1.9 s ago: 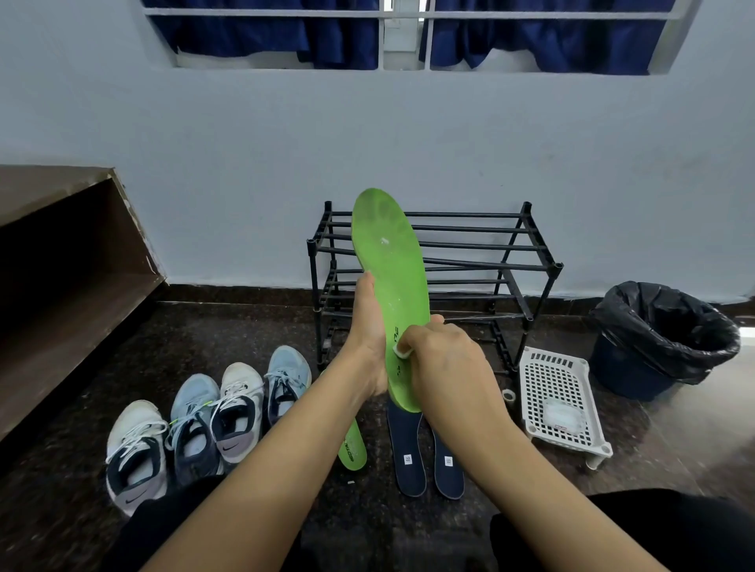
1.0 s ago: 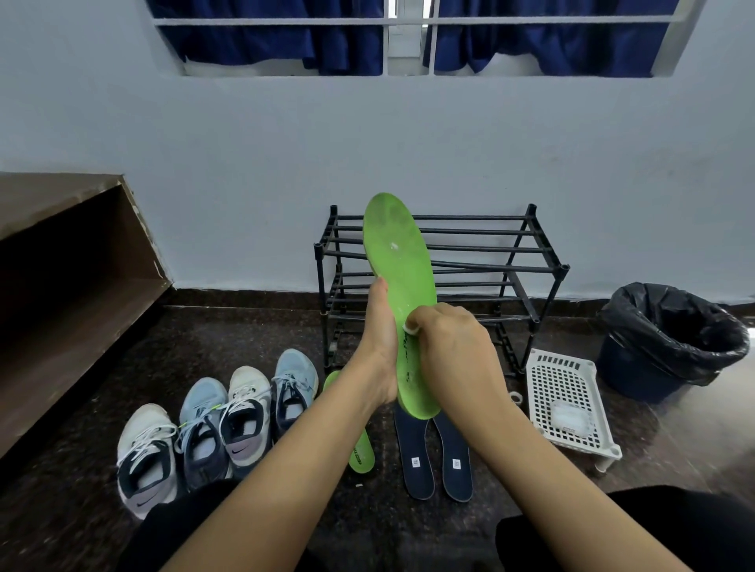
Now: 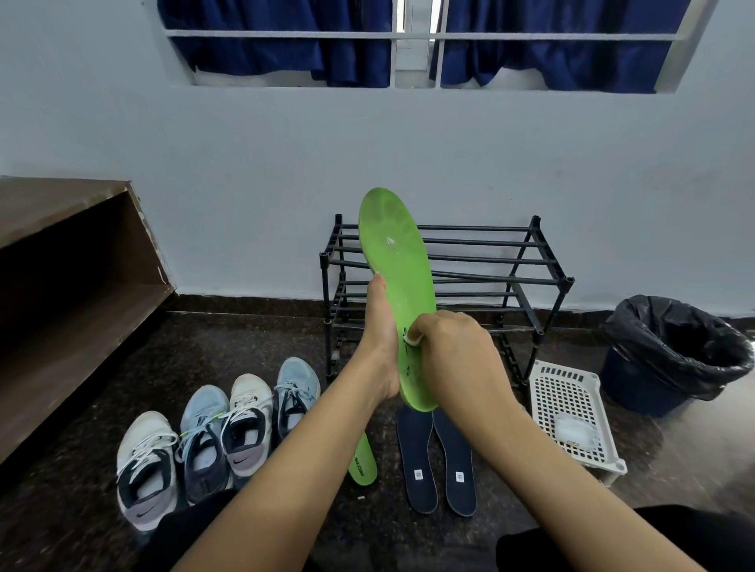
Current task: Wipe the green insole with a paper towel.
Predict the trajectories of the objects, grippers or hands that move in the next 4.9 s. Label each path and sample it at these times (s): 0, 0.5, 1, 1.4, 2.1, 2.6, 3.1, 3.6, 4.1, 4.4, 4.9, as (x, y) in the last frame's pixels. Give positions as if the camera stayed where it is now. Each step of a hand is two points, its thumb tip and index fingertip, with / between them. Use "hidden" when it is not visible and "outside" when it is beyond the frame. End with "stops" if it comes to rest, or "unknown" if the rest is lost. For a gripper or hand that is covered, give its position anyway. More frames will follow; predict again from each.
green insole: (403, 295) (407, 305) (405, 298) (422, 308) (425, 312) (408, 305) (418, 321) (429, 334) (413, 339) (423, 346) (412, 336)
small white paper towel wad: (410, 340) (413, 346) (404, 342) (416, 320) (413, 317) (398, 336) (402, 332) (408, 329) (393, 349) (403, 343) (396, 349)
left hand: (387, 273)/(439, 306) (390, 280)/(440, 313) (384, 274)/(433, 300) (402, 284)/(454, 311) (403, 290)/(455, 317) (384, 284)/(431, 308) (393, 307)/(421, 319) (405, 296)/(450, 321) (379, 299)/(429, 309) (391, 293)/(436, 319) (373, 280)/(426, 304)
right hand: (431, 338)/(414, 328) (429, 345)/(411, 335) (426, 339)/(398, 331) (433, 324)/(412, 319) (428, 321)/(409, 316) (412, 336)/(390, 329) (422, 331)/(397, 324) (424, 329)/(403, 323) (411, 347)/(384, 344) (419, 340)/(393, 334) (412, 348)/(387, 344)

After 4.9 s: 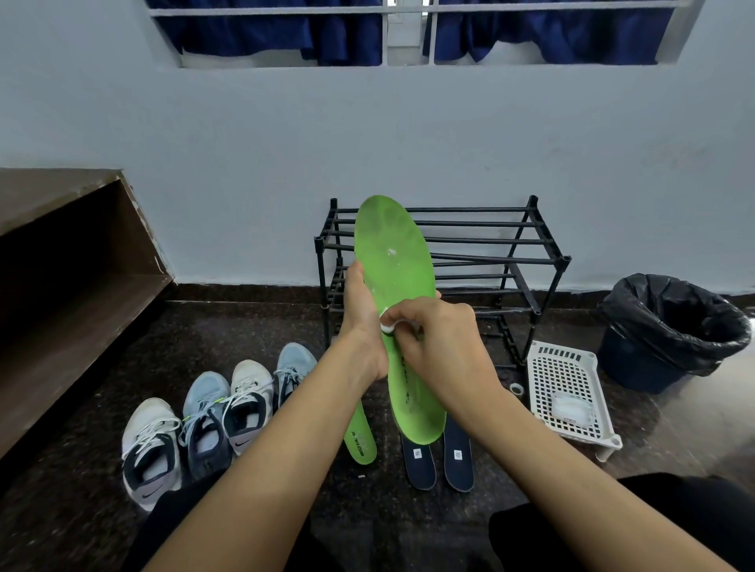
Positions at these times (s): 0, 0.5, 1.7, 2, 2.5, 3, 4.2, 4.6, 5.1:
green insole: (405, 315) (411, 326) (415, 331) (406, 329) (417, 337) (424, 343) (406, 338) (404, 339) (409, 343)
small white paper towel wad: (387, 327) (390, 321) (396, 315) (385, 325) (395, 317) (399, 309) (386, 330) (387, 334) (393, 323)
left hand: (364, 259)/(418, 283) (385, 267)/(422, 291) (384, 264)/(430, 296) (374, 262)/(418, 281) (381, 266)/(430, 299) (387, 271)/(443, 298) (366, 269)/(420, 295) (369, 269)/(425, 298) (376, 272)/(428, 303)
right hand: (403, 325)/(378, 322) (410, 322)/(384, 319) (409, 315)/(386, 306) (395, 325)/(373, 315) (404, 319)/(384, 307) (409, 307)/(391, 298) (401, 329)/(380, 321) (402, 336)/(382, 326) (409, 326)/(389, 318)

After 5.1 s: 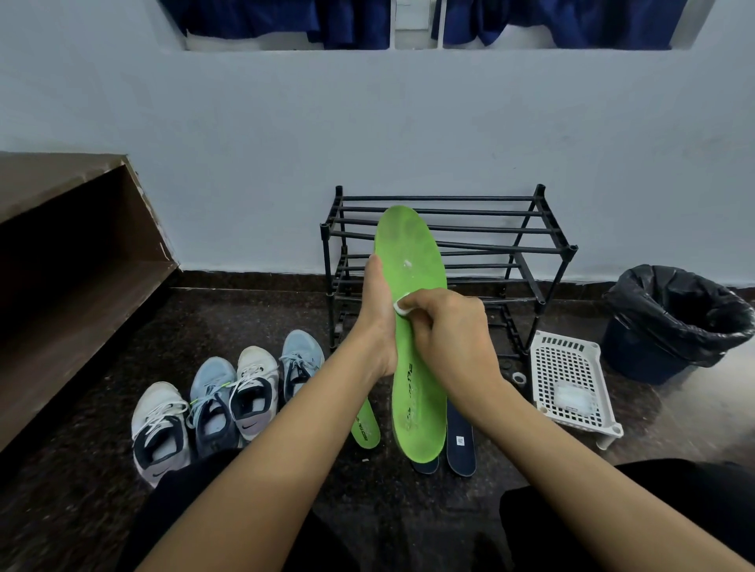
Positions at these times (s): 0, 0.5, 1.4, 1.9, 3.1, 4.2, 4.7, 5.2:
green insole: (416, 327) (418, 326) (417, 320) (426, 331) (416, 323) (421, 341) (422, 344) (423, 348)
small white paper towel wad: (401, 307) (407, 302) (412, 310) (420, 304) (415, 304) (414, 314) (415, 308) (414, 305)
left hand: (385, 256)/(436, 287) (386, 257)/(437, 285) (388, 253)/(418, 271) (393, 252)/(437, 280) (386, 243)/(423, 277) (395, 260)/(412, 284) (399, 255)/(423, 282) (396, 256)/(437, 285)
right hand: (417, 311)/(397, 302) (428, 313)/(406, 301) (435, 313)/(406, 304) (442, 307)/(419, 298) (436, 305)/(419, 297) (434, 313)/(412, 305) stops

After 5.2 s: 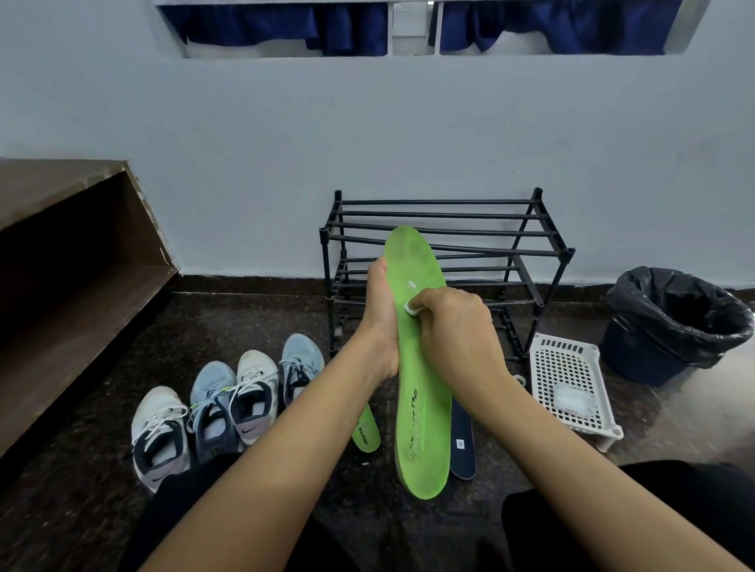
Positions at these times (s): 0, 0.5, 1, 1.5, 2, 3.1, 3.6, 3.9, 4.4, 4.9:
green insole: (421, 350) (417, 347) (415, 340) (414, 344) (422, 352) (429, 358) (423, 354) (426, 357) (432, 366) (428, 357)
left hand: (394, 259)/(434, 287) (391, 256)/(426, 285) (383, 250)/(426, 278) (385, 253)/(419, 280) (397, 262)/(421, 288) (400, 264)/(437, 292) (389, 255)/(437, 286) (398, 257)/(440, 290) (405, 266)/(453, 300) (398, 259)/(443, 290)

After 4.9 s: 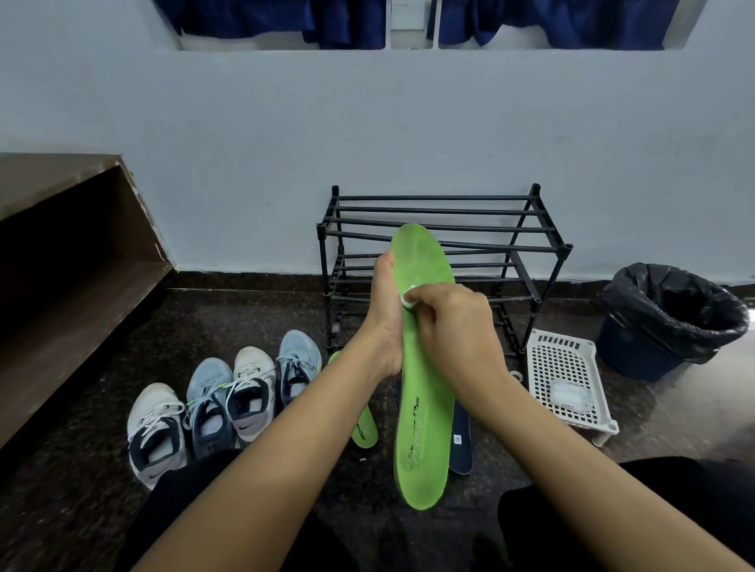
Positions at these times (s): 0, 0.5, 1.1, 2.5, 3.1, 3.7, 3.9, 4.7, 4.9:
green insole: (427, 353) (423, 350) (422, 348) (432, 358) (440, 367) (437, 368) (440, 376) (440, 373) (425, 356)
small white paper towel wad: (407, 300) (402, 309) (404, 304) (419, 291) (416, 287) (416, 286) (419, 284) (421, 281) (408, 303)
left hand: (397, 254)/(442, 286) (389, 249)/(434, 277) (395, 248)/(436, 275) (407, 257)/(455, 293) (411, 263)/(458, 300) (406, 265)/(455, 302) (413, 271)/(464, 307) (413, 267)/(459, 300) (394, 254)/(439, 292)
right hand: (426, 307)/(406, 297) (417, 312)/(397, 303) (418, 310)/(400, 301) (432, 297)/(415, 289) (431, 291)/(415, 280) (430, 290)/(412, 277) (434, 289)/(417, 276) (434, 290)/(419, 275) (419, 306)/(402, 292)

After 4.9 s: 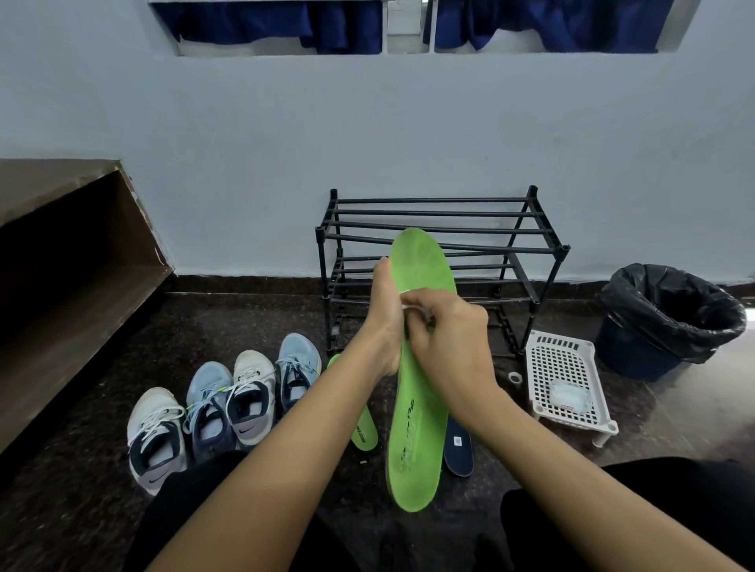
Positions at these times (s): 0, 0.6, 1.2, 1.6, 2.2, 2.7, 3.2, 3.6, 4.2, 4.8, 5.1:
green insole: (423, 359) (432, 374) (434, 373) (418, 359) (423, 360) (437, 365) (425, 366) (429, 369) (433, 378) stops
small white paper towel wad: (406, 305) (416, 291) (423, 284) (404, 315) (414, 314) (429, 294) (410, 311) (421, 298) (431, 292) (427, 294) (416, 305)
left hand: (392, 258)/(437, 295) (410, 266)/(455, 303) (421, 269)/(461, 301) (392, 258)/(432, 298) (403, 260)/(442, 300) (425, 270)/(445, 305) (406, 271)/(415, 296) (412, 269)/(428, 297) (421, 266)/(449, 306) (419, 270)/(443, 307) (411, 269)/(458, 293)
right hand: (417, 309)/(400, 295) (430, 297)/(413, 283) (436, 291)/(422, 279) (415, 317)/(398, 306) (422, 317)/(407, 305) (443, 298)/(428, 287) (426, 315)/(409, 305) (438, 305)/(421, 296) (447, 296)/(431, 284) (443, 297)/(426, 287) (433, 314)/(416, 303)

